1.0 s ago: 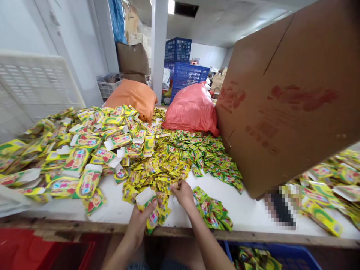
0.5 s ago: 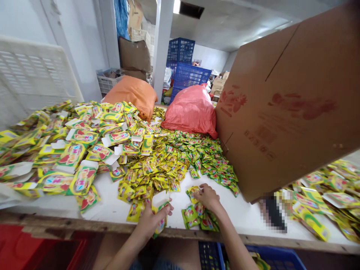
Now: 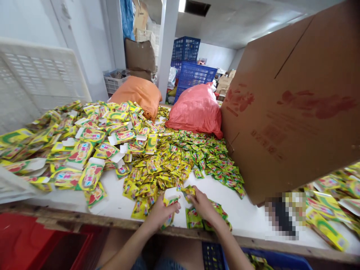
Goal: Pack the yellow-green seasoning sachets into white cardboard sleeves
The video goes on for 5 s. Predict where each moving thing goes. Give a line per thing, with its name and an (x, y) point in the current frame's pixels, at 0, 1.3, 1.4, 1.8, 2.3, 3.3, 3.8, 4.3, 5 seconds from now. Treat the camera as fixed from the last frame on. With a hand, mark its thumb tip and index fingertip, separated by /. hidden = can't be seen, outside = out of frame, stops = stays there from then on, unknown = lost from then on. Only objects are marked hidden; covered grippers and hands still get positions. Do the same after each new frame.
yellow-green printed cardboard sleeve: (170, 206) (176, 204) (177, 205) (179, 207) (177, 211) (177, 213) (177, 215) hidden hidden
yellow-green printed cardboard sleeve: (91, 175) (91, 175) (91, 175) (91, 175) (91, 175) (91, 175) (91, 175) (74, 178) (124, 196)
small bunch of yellow-green seasoning sachets: (188, 193) (179, 193) (179, 195) hidden hidden hidden hidden hidden hidden
left hand: (183, 204)/(180, 200) (187, 206)/(189, 200) (188, 206)/(190, 198) (184, 208)/(179, 192) (177, 206)/(179, 203) (176, 201)/(179, 200) (173, 209)/(177, 203) (100, 178)/(85, 166) (135, 196)/(131, 190)
right hand: (189, 196)/(190, 194) (182, 195)/(179, 191) (184, 197)/(180, 193) (184, 207)/(181, 201) (184, 202)/(179, 202) (181, 202)/(180, 201) (189, 209)/(184, 207) unknown

